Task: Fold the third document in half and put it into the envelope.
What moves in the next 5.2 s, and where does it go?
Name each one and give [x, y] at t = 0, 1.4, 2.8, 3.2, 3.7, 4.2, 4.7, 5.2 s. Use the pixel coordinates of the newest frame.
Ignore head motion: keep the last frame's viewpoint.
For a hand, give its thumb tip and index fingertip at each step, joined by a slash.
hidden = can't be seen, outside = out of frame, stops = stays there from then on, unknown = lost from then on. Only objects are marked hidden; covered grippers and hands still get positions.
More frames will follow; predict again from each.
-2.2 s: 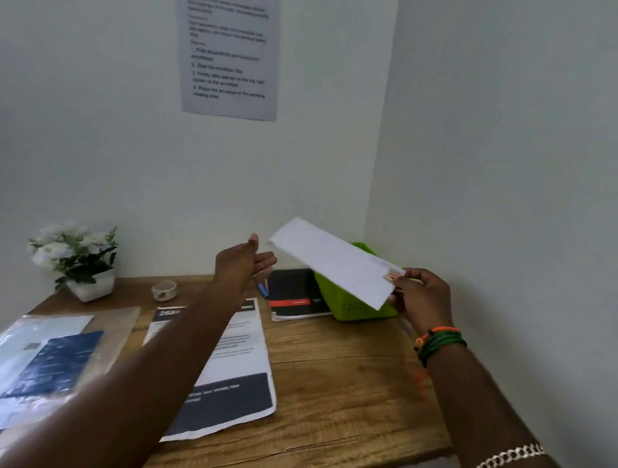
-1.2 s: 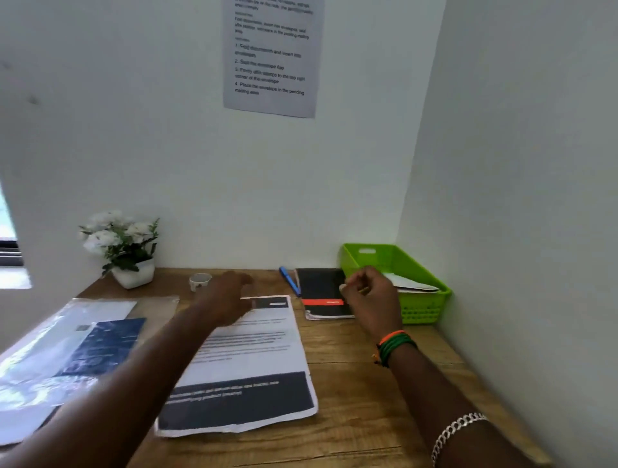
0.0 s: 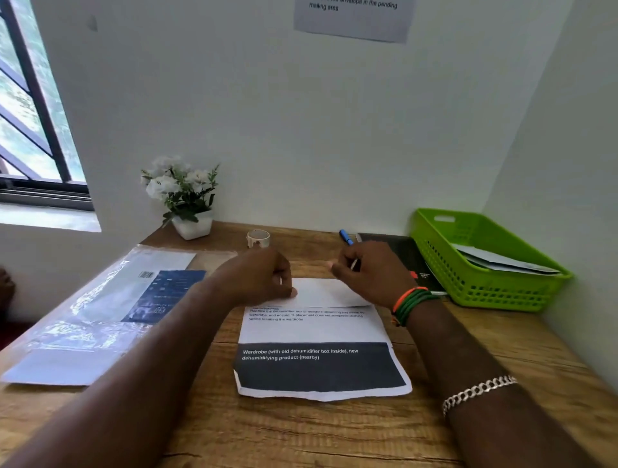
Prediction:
printed paper document: [319, 328] [318, 326] [330, 316] [323, 311] [314, 308] [311, 297] [314, 301] [318, 301]
left hand: [295, 291]/[286, 289] [305, 287]/[293, 275] [275, 254]/[274, 255] [285, 256]/[285, 253] [281, 251]/[279, 254] [284, 258]/[282, 256] [300, 296]/[285, 287] [320, 286]/[317, 271]
right hand: [329, 264]/[344, 277] [360, 271]/[365, 264] [346, 264]/[347, 263] [345, 261]/[347, 259] [359, 261]/[361, 259] [358, 267]/[359, 263] [344, 290]/[342, 285] [320, 286]/[319, 273]

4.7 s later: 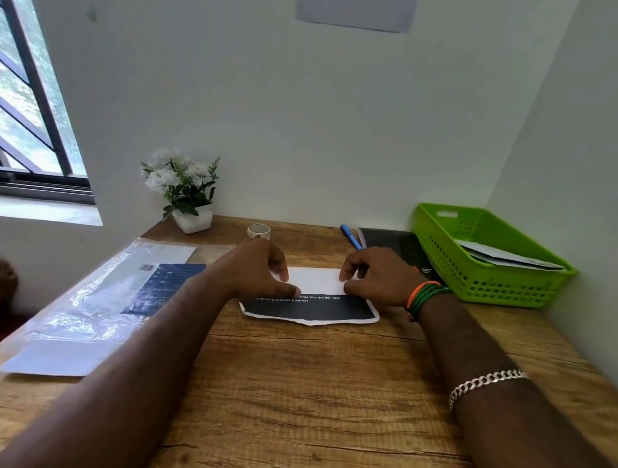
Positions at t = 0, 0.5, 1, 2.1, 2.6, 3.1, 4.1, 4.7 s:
printed paper document: [312, 293] [316, 294] [305, 292] [309, 294] [305, 285] [312, 282] stops
left hand: [299, 290]/[285, 280] [319, 280]/[317, 265] [279, 271]/[266, 269] [285, 273]/[265, 267] [313, 240]/[311, 242] [283, 244]/[281, 243] [292, 263]/[287, 258] [305, 289]/[296, 271]
right hand: [344, 284]/[342, 279] [319, 280]/[318, 267] [321, 274]/[323, 267] [335, 273]/[340, 268] [333, 253]/[339, 249] [346, 251]/[347, 242] [350, 268]/[348, 264] [324, 282]/[323, 268]

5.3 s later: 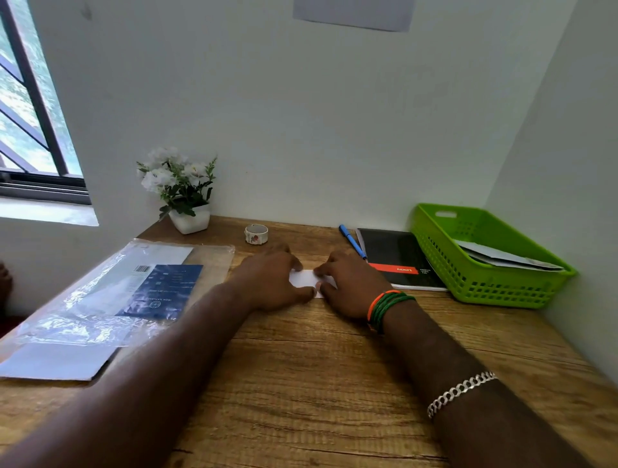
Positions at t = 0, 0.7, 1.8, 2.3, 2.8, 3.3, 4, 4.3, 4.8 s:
printed paper document: [305, 281] [305, 283] [307, 277] [312, 268] [308, 274] [307, 281] [297, 281] [307, 285] [307, 285]
white envelope with yellow flap strip: [105, 302] [105, 302] [105, 302] [105, 302] [105, 302] [105, 302] [105, 302] [105, 302] [92, 319]
left hand: [315, 290]/[302, 265] [303, 280]/[289, 263] [311, 249]/[312, 249] [276, 236]/[275, 237] [271, 248]/[272, 248] [271, 272]/[272, 262] [217, 295]/[216, 275] [60, 331]/[92, 322] outside/[74, 309]
right hand: [315, 282]/[313, 267] [317, 274]/[319, 268] [322, 255]/[325, 254] [344, 251]/[344, 249] [362, 256]/[361, 256] [349, 274]/[346, 261] [335, 280]/[333, 268] [113, 361]/[115, 347] outside/[42, 393]

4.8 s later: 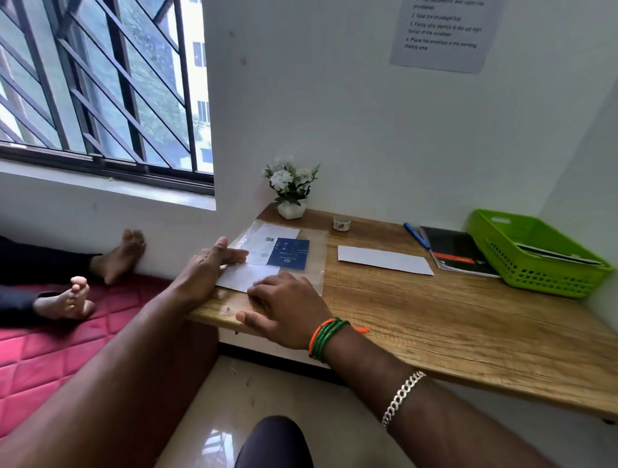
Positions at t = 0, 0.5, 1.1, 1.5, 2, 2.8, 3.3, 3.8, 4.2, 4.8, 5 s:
printed paper document: [384, 260] [384, 260] [384, 260] [384, 260] [384, 260] [387, 262] [389, 263] [443, 224] [437, 224] [437, 228] [437, 231]
white envelope with yellow flap strip: [254, 264] [251, 285] [324, 230] [347, 236] [346, 243] [348, 246] [332, 241] [318, 232] stops
left hand: [225, 237]/[250, 255] [217, 230]/[248, 257] [385, 247]/[373, 176] [379, 255]/[386, 204] [389, 264]/[389, 210] [398, 272]/[395, 217] [383, 266]/[375, 210] [370, 254]/[361, 201] stops
right hand: [238, 313]/[249, 295] [244, 331]/[245, 320] [406, 213]/[423, 189] [422, 228]/[413, 224] [413, 239]/[413, 236] [409, 247]/[406, 236] [407, 266]/[410, 248] [469, 227]/[469, 225] [469, 224]/[468, 222] [466, 226]/[466, 224] [464, 229]/[464, 226]

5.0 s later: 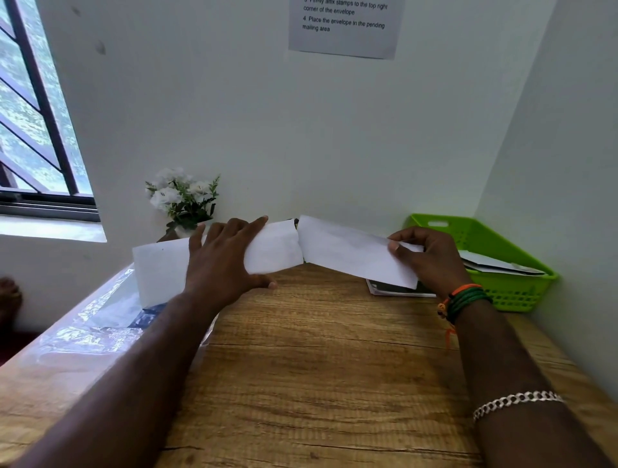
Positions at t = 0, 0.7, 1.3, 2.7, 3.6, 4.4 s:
printed paper document: [358, 252] [350, 276] [337, 267] hidden hidden hidden
white envelope with yellow flap strip: [218, 262] [256, 274] [250, 272] [249, 278] [335, 220] [296, 257]
left hand: [281, 284]/[260, 217] [305, 309]/[303, 240] [305, 300]/[295, 233] [312, 301]/[303, 229] [328, 250]/[317, 221] [244, 238]/[249, 240]
right hand: [391, 244]/[391, 242] [351, 257]/[349, 250] [353, 252]/[350, 247] [330, 260]/[342, 248] [392, 209]/[397, 218] [392, 242]/[400, 237]

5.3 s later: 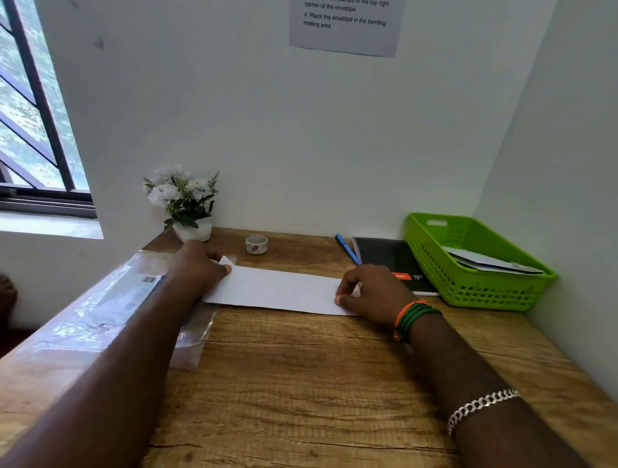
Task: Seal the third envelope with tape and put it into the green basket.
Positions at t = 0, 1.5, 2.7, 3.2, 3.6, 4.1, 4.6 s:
small roll of patterned tape: [256, 244] [323, 249] [313, 260] [273, 241] [269, 246] stops
small stamp-like piece of tape: hidden hidden hidden [367, 248] [361, 266] [351, 282] [348, 284]
left hand: [228, 269]/[224, 260] [328, 258]/[324, 240] [325, 275]/[310, 255] [276, 254]/[272, 226] [278, 255]/[272, 227] [347, 288]/[341, 271] [349, 288]/[346, 273]
right hand: [335, 298]/[336, 297] [333, 253]/[334, 241] [328, 255]/[330, 255] [365, 245]/[371, 248] [360, 262]/[361, 261] [352, 276]/[352, 277] [351, 276]/[350, 277]

